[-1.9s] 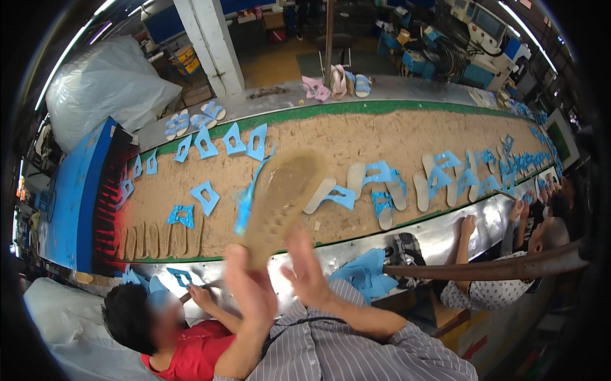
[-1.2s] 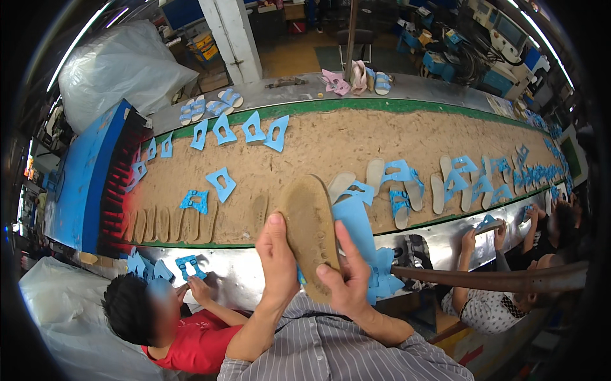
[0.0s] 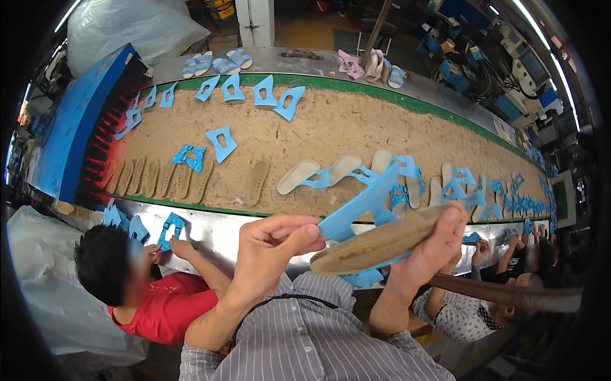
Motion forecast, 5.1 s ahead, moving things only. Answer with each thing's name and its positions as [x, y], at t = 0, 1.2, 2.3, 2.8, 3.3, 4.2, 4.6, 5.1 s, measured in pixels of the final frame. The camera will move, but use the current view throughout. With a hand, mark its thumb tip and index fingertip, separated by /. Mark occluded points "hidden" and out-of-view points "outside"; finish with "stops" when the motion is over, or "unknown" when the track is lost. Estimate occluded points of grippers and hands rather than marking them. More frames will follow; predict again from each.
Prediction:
tan sandal sole: [382, 243] [311, 274] [316, 225] [241, 204] [261, 225] [305, 214] [360, 206] [360, 206]
blue patterned sandal strap: [365, 205] [310, 227] [316, 205] [216, 215] [235, 217] [295, 209] [367, 200] [367, 200]
blue patterned sandal strap: hidden hidden [255, 129] [255, 129] [255, 129] [255, 129] [255, 129] [269, 98]
left hand: [310, 229]/[316, 218] [265, 239]/[263, 208] [270, 234]/[252, 198] [233, 205]/[222, 179] [249, 209]/[246, 188] [278, 215]/[255, 173] [233, 225]/[230, 228] [249, 221]/[248, 223]
right hand: [457, 211]/[447, 206] [297, 343]/[335, 297] [386, 215]/[377, 208] [271, 233]/[261, 242] [294, 196]/[272, 188] [314, 227]/[323, 218] [303, 201]/[303, 204] [273, 110]/[276, 108]

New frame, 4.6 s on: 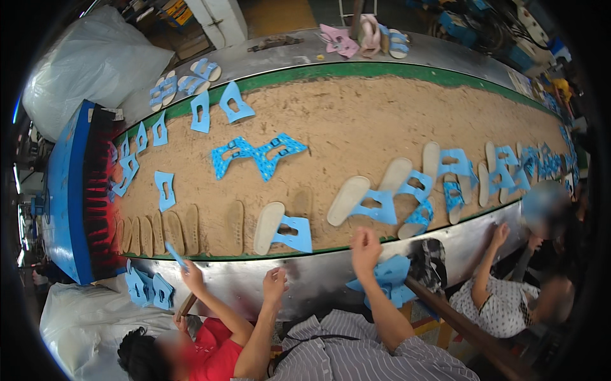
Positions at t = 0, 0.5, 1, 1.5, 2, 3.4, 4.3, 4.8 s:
tan sandal sole: [302, 207] [302, 207] [302, 211] [287, 348] outside outside [223, 328] [240, 335]
blue patterned sandal strap: [279, 152] [285, 111] [351, 183] [361, 262] [338, 362] outside [177, 352] [273, 353]
left hand: [284, 270]/[280, 268] [300, 258]/[299, 260] [305, 235]/[300, 234] [256, 347]/[247, 328] outside [276, 378]/[269, 379] [211, 341]/[225, 304] [190, 308]/[220, 278]
right hand: [358, 231]/[358, 232] [293, 123]/[295, 118] [384, 169]/[384, 164] [392, 284]/[389, 260] [360, 351]/[368, 332] [283, 377]/[280, 377] [246, 368]/[279, 317] [265, 357]/[271, 321]

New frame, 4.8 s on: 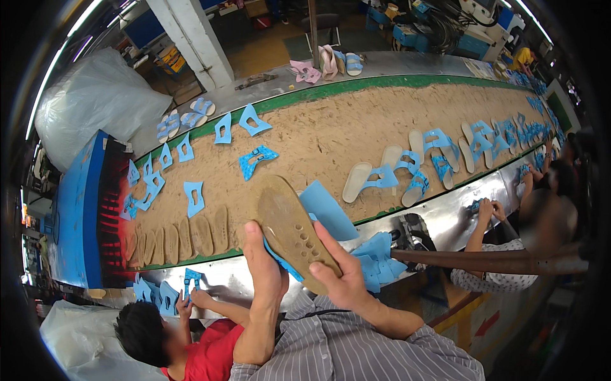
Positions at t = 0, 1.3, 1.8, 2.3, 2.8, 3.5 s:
tan sandal sole: [291, 231] [338, 163] stops
blue patterned sandal strap: [325, 211] [338, 153] [360, 151] stops
tan sandal sole: [262, 219] [262, 219] [262, 219] [264, 219] [241, 267] [243, 287]
blue patterned sandal strap: [256, 160] [256, 160] [250, 157] [298, 139] [263, 179] [247, 231]
left hand: [245, 223]/[268, 205] [347, 181]/[333, 169] [274, 255]/[269, 261] [251, 239]/[248, 240] [220, 292]/[224, 288] [242, 307]/[231, 303]
right hand: [311, 264]/[314, 223] [369, 193]/[382, 182] [272, 158]/[270, 151] [331, 145]/[328, 141] [308, 217]/[303, 199] [282, 266]/[286, 250]

